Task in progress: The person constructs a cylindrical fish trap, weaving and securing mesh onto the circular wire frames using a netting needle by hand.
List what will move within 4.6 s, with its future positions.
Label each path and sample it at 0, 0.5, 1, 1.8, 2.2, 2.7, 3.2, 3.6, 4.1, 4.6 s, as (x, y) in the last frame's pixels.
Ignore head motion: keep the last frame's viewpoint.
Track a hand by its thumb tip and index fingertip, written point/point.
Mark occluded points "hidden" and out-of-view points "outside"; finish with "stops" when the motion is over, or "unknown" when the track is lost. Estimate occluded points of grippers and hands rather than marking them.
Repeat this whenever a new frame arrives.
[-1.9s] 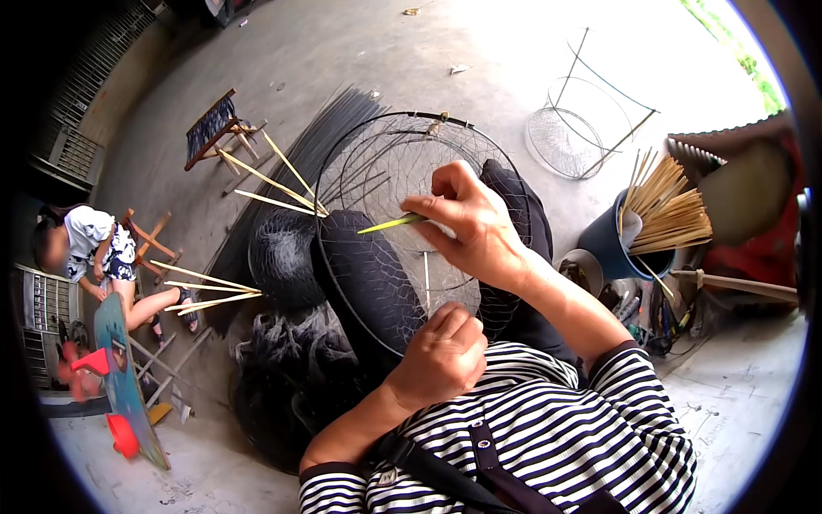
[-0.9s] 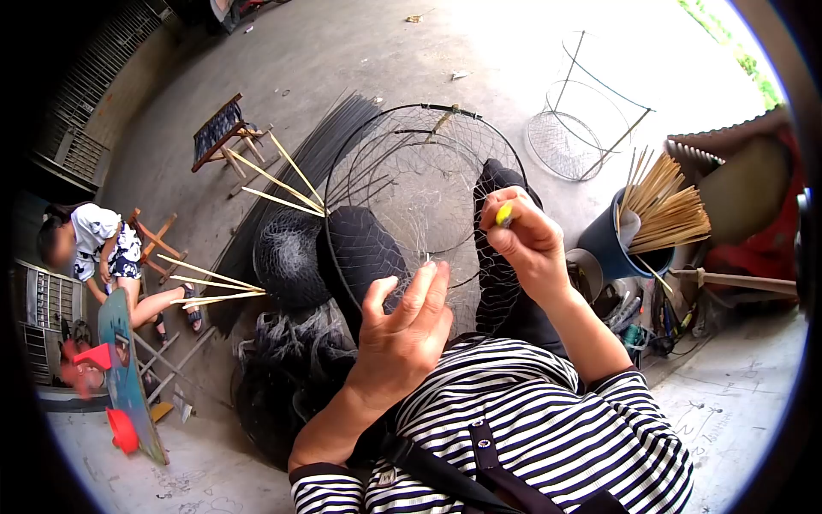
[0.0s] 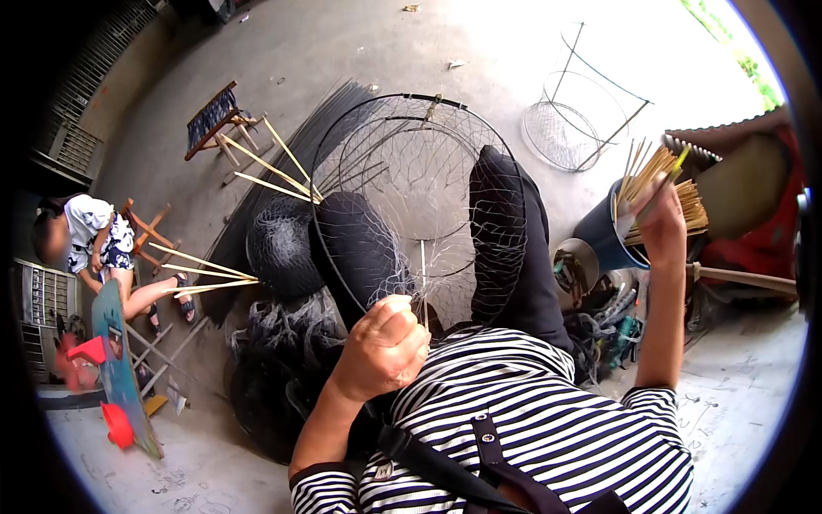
yellow netting needle: (663, 188) (480, 193) (454, 198) (485, 255) (666, 176) (488, 227) (461, 228) (543, 220) (538, 289) (536, 245)
left hand: (426, 336)/(423, 338) (432, 342)/(426, 347) (446, 341)/(441, 343) (457, 293)/(452, 295) (456, 331)/(453, 326) (446, 337)/(442, 337) (448, 336)/(445, 335) (447, 322)/(445, 323) (463, 306)/(456, 309) (464, 336)/(459, 332)
right hand: (666, 182)/(653, 179) (506, 203)/(479, 179) (469, 216)/(456, 181) (495, 256)/(501, 229) (661, 192)/(646, 184) (504, 240)/(497, 211) (477, 239)/(470, 215) (497, 230)/(501, 201) (518, 278)/(518, 252) (547, 256)/(542, 221)

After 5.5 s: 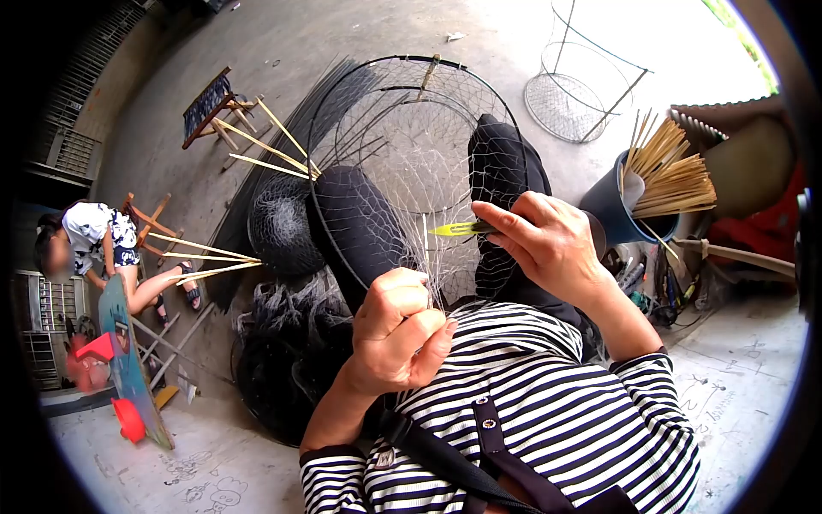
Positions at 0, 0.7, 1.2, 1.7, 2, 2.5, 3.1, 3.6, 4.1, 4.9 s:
yellow netting needle: (473, 229) (562, 202) (629, 367) (745, 299) (781, 264) (485, 252) (476, 253) (473, 256) (596, 178) hidden
cylindrical mesh fish trap: (419, 184) (415, 179) (421, 178) (430, 181) (440, 186) (438, 193) (436, 191) (432, 189) (427, 183) (446, 199)
left hand: (451, 322)/(442, 321) (450, 296)/(447, 294) (481, 285)/(478, 281) (473, 304)/(467, 299) (456, 311)/(445, 307) (452, 316)/(438, 313) (461, 315)/(450, 315) (467, 316)/(457, 313) (450, 301)/(444, 299) (453, 309)/(448, 300)
right hand: (492, 240)/(477, 207) (510, 208)/(512, 191) (565, 356)/(564, 346) (774, 368)/(753, 402) (755, 299)/(760, 289) (509, 262)/(494, 232) (498, 261)/(488, 233) (495, 263)/(486, 237) (562, 183)/(550, 170) (749, 264)/(751, 241)

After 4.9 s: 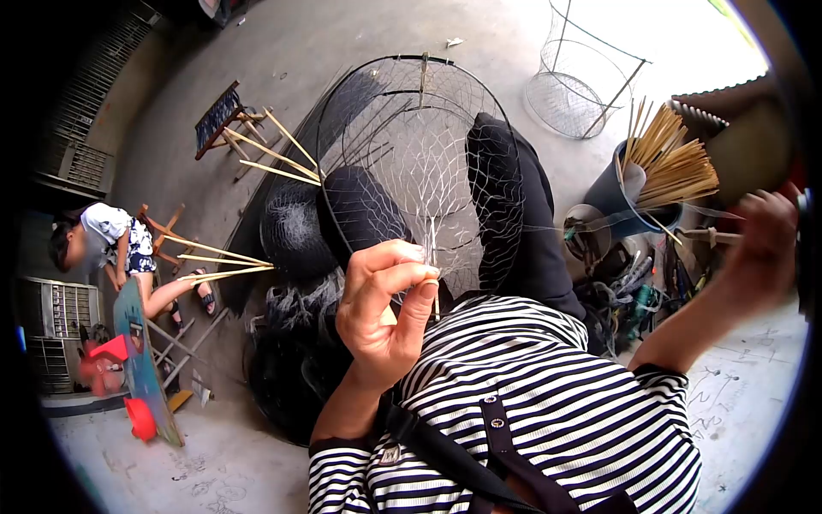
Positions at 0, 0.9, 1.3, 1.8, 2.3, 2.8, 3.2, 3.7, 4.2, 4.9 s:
yellow netting needle: hidden (509, 225) (492, 233) (647, 214) (501, 304) (679, 239) hidden hidden hidden (601, 218)
cylindrical mesh fish trap: (421, 180) (418, 178) (418, 175) (416, 183) (416, 174) (412, 146) (418, 93) (458, 95) (474, 92) (436, 103)
left hand: (433, 281)/(427, 272) (438, 280)/(436, 276) (409, 273)/(411, 268) (420, 282)/(420, 279) (436, 274)/(434, 266) (474, 258)/(482, 241) (454, 278)/(467, 275) (437, 114)/(438, 112) (447, 164)/(452, 134) (418, 158)/(427, 153)
right hand: (744, 228)/(742, 203) (511, 226)/(489, 224) (509, 240)/(498, 213) (623, 233)/(584, 241) (511, 328)/(469, 250) (710, 249)/(707, 237) (744, 223)/(719, 257) (705, 185)/(690, 214) (613, 250)/(614, 249) (611, 234)/(613, 227)

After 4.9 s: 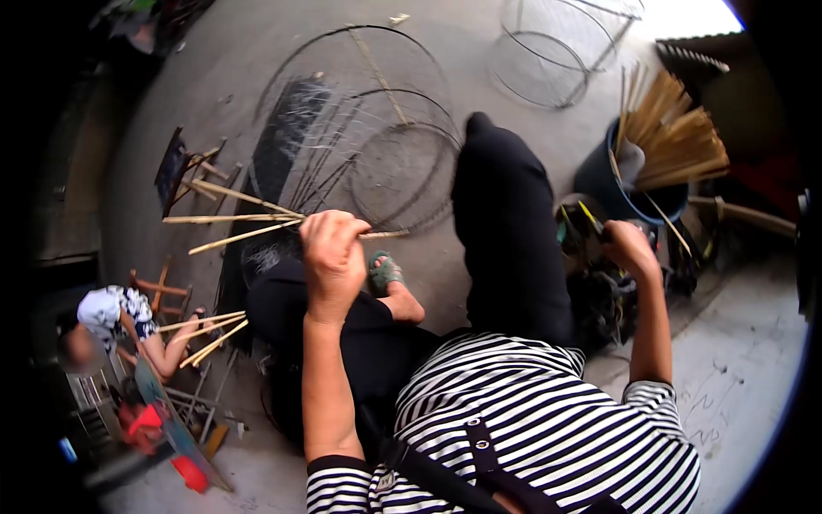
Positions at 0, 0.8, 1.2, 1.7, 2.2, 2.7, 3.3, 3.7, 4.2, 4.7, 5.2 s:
yellow netting needle: (596, 224) (569, 220) (496, 213) (629, 158) (518, 288) (761, 152) (554, 80) (444, 166) (476, 105) (431, 189) (345, 326)
cylindrical mesh fish trap: (366, 144) (393, 158) (393, 158) (393, 158) (393, 158) (393, 158) (381, 194) (394, 253) (393, 241) (378, 270) (374, 263)
left hand: (355, 238)/(363, 231) (272, 513)/(300, 509) outside (295, 374)/(308, 367) (152, 349)/(163, 336) (179, 347)/(188, 337) (267, 249)/(257, 216) (294, 268)/(270, 237) (274, 220)/(262, 200) (272, 279)/(282, 273) (256, 268)/(269, 266)
right hand: (608, 243)/(610, 233) (717, 491)/(701, 482) (561, 274)/(516, 257) (624, 166)/(605, 156) (593, 174)/(577, 180) (736, 179)/(729, 164) (547, 107)/(551, 91) (463, 172)/(448, 145) (464, 140)/(467, 117) (386, 245)/(379, 224) (381, 305)/(309, 283)

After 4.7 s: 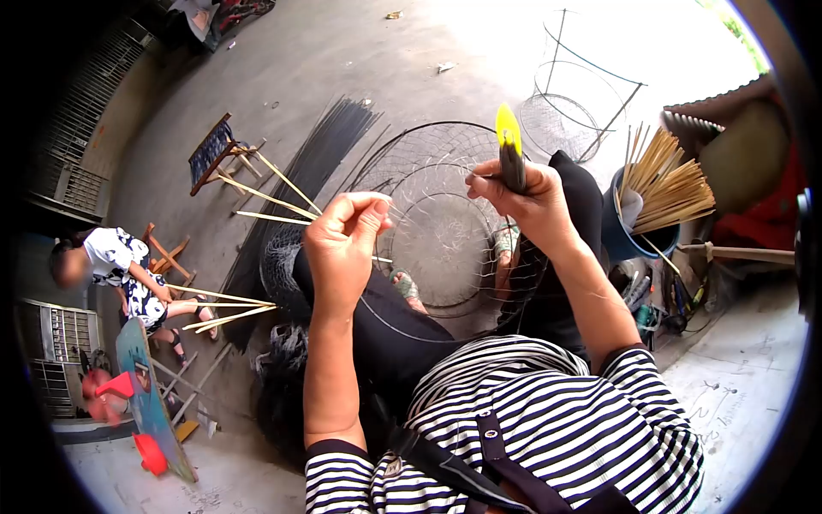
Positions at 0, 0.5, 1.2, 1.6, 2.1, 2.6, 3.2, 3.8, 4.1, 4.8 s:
yellow netting needle: (511, 157) (431, 249) (432, 327) (516, 296) (512, 244) (478, 209) (490, 220) (478, 220) (456, 219) (457, 230)
left hand: (379, 199)/(385, 200) (378, 181)/(389, 182) (442, 231)/(440, 234) (406, 199)/(434, 200) (448, 210)/(472, 205) (463, 217)/(470, 203) (424, 210)/(444, 197) (397, 231)/(414, 216) (408, 229)/(421, 215) (393, 241)/(421, 215)
right hand: (475, 190)/(470, 178) (464, 233)/(424, 196) (466, 290)/(454, 273) (490, 281)/(482, 257) (529, 264)/(530, 234) (495, 230)/(491, 198) (515, 237)/(487, 204) (512, 233)/(473, 205) (483, 233)/(453, 202) (497, 239)/(448, 215)

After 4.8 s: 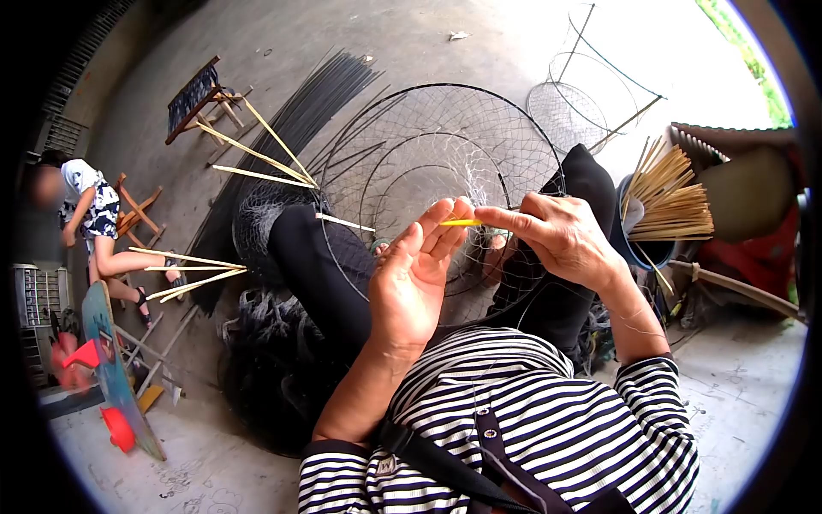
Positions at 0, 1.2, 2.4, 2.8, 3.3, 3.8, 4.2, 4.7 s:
yellow netting needle: (483, 222) (418, 202) (379, 228) (322, 221) (361, 201) (436, 167) (523, 175) (577, 214)
cylindrical mesh fish trap: (441, 208) (427, 214) (443, 219) (443, 219) (439, 213) (416, 198) (416, 186) (412, 223)
left hand: (409, 228)/(445, 200) (420, 197)/(446, 181) (343, 220)/(349, 223) (315, 228)/(315, 227) (357, 246)/(355, 235) (384, 266)/(398, 269) (320, 212)/(291, 189) (415, 236)/(438, 217)
right hand: (523, 238)/(480, 206) (424, 228)/(424, 206) (396, 230)/(398, 228) (382, 212)/(376, 211) (392, 238)/(384, 234) (495, 156)/(484, 149) (581, 123)/(567, 128) (573, 192)/(563, 176)

